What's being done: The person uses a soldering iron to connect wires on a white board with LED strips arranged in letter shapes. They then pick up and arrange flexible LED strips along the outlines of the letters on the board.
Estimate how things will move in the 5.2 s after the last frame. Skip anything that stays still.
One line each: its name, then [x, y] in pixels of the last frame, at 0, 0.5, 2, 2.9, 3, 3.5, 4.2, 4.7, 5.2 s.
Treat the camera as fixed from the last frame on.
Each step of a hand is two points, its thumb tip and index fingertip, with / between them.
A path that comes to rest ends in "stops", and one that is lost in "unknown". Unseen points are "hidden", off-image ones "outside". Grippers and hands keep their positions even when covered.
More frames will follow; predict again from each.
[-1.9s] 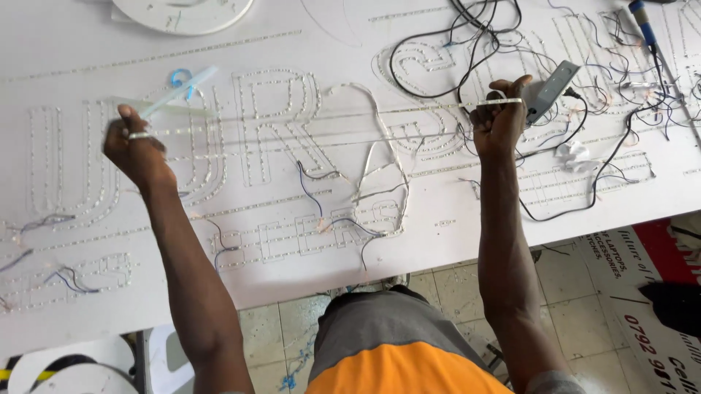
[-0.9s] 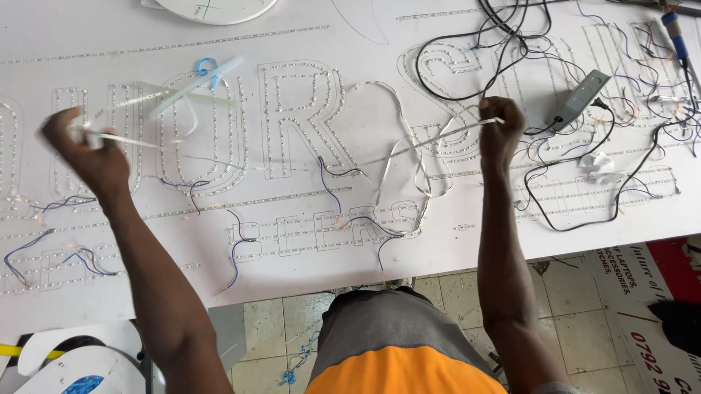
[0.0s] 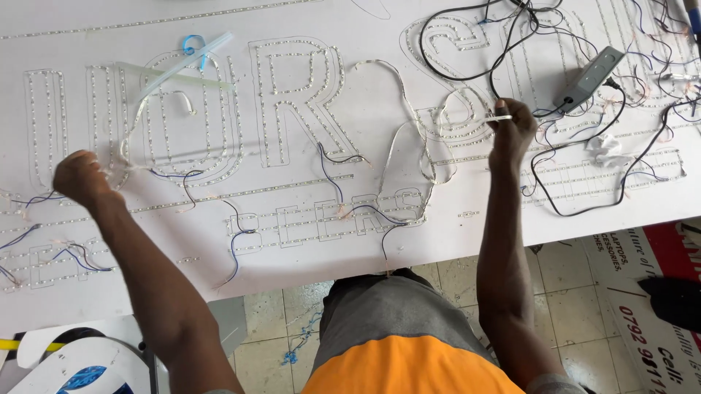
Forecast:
loose white flexible LED strip: [405, 137] [407, 133] [292, 134] [306, 173] [317, 177] [306, 150] [326, 155] [315, 152] [296, 145]
left hand: [94, 161]/[90, 148] [310, 118]/[306, 99] outside/[5, 138] [223, 128]/[211, 106] [213, 125]/[182, 93] [394, 123]/[417, 144] [412, 172]/[414, 173] [386, 185]/[387, 168] [373, 124]/[378, 124]
right hand: [500, 102]/[498, 102] [461, 98]/[468, 93] [565, 83]/[542, 82] [475, 109]/[449, 96] [494, 112]/[461, 98] [395, 161]/[395, 139] [442, 149]/[439, 133] [459, 92]/[442, 82] [382, 150]/[373, 150]

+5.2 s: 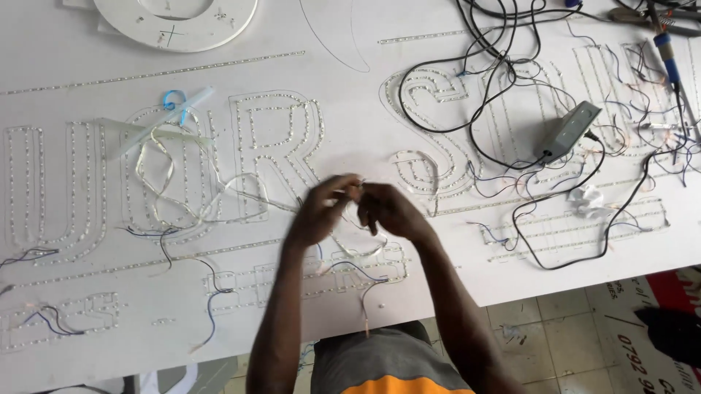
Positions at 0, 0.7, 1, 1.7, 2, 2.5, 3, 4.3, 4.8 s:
loose white flexible LED strip: [274, 205] [266, 203] [261, 205] [286, 237] [313, 248] [278, 225] [251, 207] [243, 205] [237, 203]
left hand: [350, 186]/[356, 183] [207, 183]/[226, 180] [194, 197]/[215, 189] [353, 288]/[359, 277] [342, 294]/[333, 281] [319, 268]/[324, 257] [274, 248]/[255, 246] [253, 248]/[234, 240] [246, 236]/[259, 223]
right hand: [363, 204]/[354, 203] [379, 235]/[374, 235] [387, 231]/[383, 208] [347, 273]/[343, 284] [378, 278]/[368, 281] [348, 251]/[337, 250] [277, 247]/[276, 244] [266, 240]/[265, 238] [245, 249]/[251, 246]

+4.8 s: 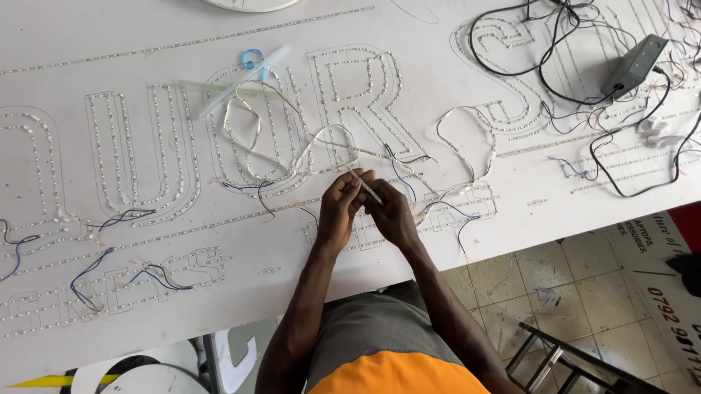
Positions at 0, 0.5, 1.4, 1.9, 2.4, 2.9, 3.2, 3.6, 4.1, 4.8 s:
loose white flexible LED strip: [345, 150] [343, 149] [347, 147] [352, 150] [422, 129] [490, 117] [517, 112] [528, 148] [510, 138] [507, 138]
left hand: [359, 180]/[364, 170] [328, 173]/[345, 162] [296, 178]/[294, 175] [338, 168]/[337, 169] [311, 135]/[309, 136] [330, 115]/[331, 116] [348, 128]/[356, 115] [428, 142]/[425, 135] [472, 133]/[470, 128] [360, 120]/[360, 126]
right hand: [356, 195]/[359, 192] [349, 194]/[353, 192] [393, 175]/[403, 156] [361, 184]/[364, 151] [500, 119]/[495, 109] [629, 76]/[625, 81] [663, 58]/[677, 54] [602, 73]/[583, 72] [603, 74]/[581, 89] [650, 62]/[622, 78]

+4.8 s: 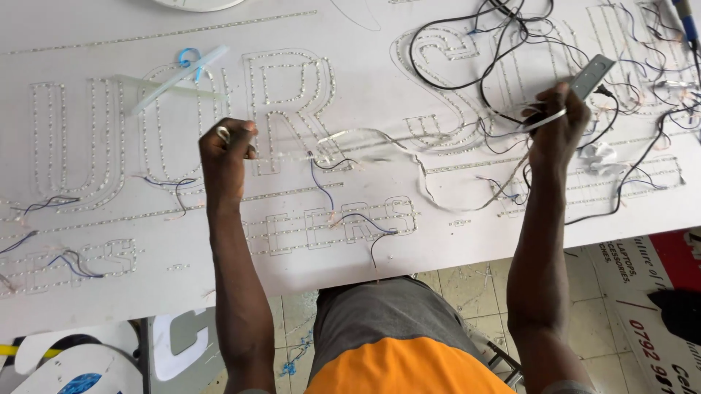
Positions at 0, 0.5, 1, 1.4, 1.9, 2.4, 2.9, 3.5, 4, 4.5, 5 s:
loose white flexible LED strip: [405, 153] [356, 147] [338, 151] [359, 147] [350, 154] [341, 154] [347, 158] [322, 151] [348, 161] [346, 162] [331, 163]
left hand: [250, 125]/[253, 131] [184, 124]/[172, 122] [428, 175]/[415, 137] [364, 164]/[361, 160] [289, 124]/[295, 141] [207, 95]/[245, 111] [205, 86]/[252, 97] [272, 66]/[309, 82] [162, 100]/[176, 95] [139, 125]/[163, 120] [243, 101]/[276, 109]
right hand: [559, 85]/[535, 100] [505, 92]/[490, 94] [404, 95]/[407, 91] [426, 112]/[432, 106] [421, 127]/[423, 126] [438, 124]/[432, 119] [436, 126]/[433, 120] [329, 169]/[325, 141] [532, 94]/[546, 85] [556, 103]/[567, 99] [350, 131]/[343, 121]

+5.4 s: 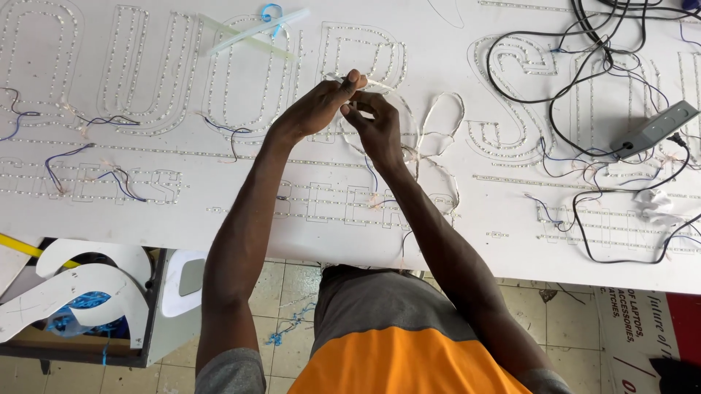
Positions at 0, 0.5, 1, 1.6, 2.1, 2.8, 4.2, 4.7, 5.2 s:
loose white flexible LED strip: [411, 142] [422, 135] [371, 136] [395, 144] [426, 153] [426, 146] [430, 134] stops
left hand: [357, 72]/[372, 89] [353, 118]/[359, 117] [275, 172]/[285, 165] [328, 144]/[330, 137] [389, 145]/[386, 136] [344, 116]/[339, 120] [461, 55]/[477, 12] [454, 51]/[461, 27] [455, 18]/[463, 16]
right hand: [342, 106]/[348, 96] [369, 92]/[371, 94] [401, 106]/[397, 102] [438, 114]/[432, 89] [478, 130]/[476, 111] [521, 88]/[500, 105] [465, 44]/[463, 42] [477, 32]/[469, 30] [471, 17]/[473, 5]

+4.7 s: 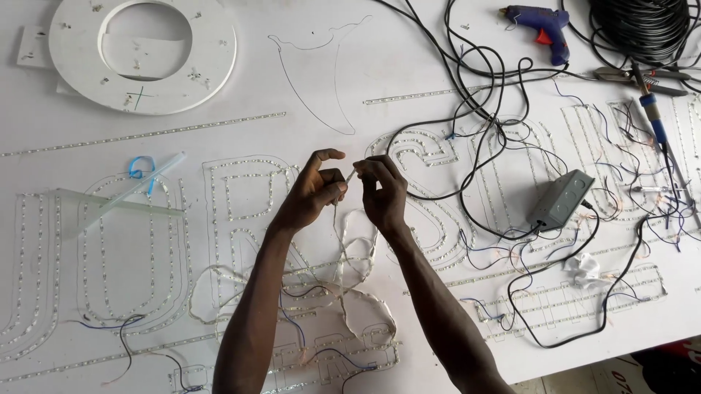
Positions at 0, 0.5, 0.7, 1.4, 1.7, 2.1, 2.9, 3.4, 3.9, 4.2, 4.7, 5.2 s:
loose white flexible LED strip: [337, 285] [348, 259] [347, 239] [331, 175] [333, 91] [332, 91] [334, 73] [335, 79] [336, 80] [339, 75] [312, 97] [310, 111]
left hand: [344, 188]/[345, 159] [339, 143]/[347, 138] [344, 121]/[353, 116] [343, 44]/[349, 44] [355, 22]/[360, 23] [349, 20]/[355, 19] [353, 16]/[354, 20] [353, 13]/[355, 21] [356, 10]/[356, 19] [356, 25]/[359, 26] [342, 37]/[350, 27] [338, 31]/[348, 31]
right hand: [362, 165]/[353, 166] [358, 129]/[356, 117] [360, 112]/[359, 97] [363, 51]/[360, 50] [370, 55]/[368, 36] [367, 49]/[362, 28] [372, 43]/[369, 18] [372, 42]/[366, 18] [367, 45]/[359, 25] [368, 41]/[359, 21] [371, 40]/[364, 24] [377, 36]/[367, 23]

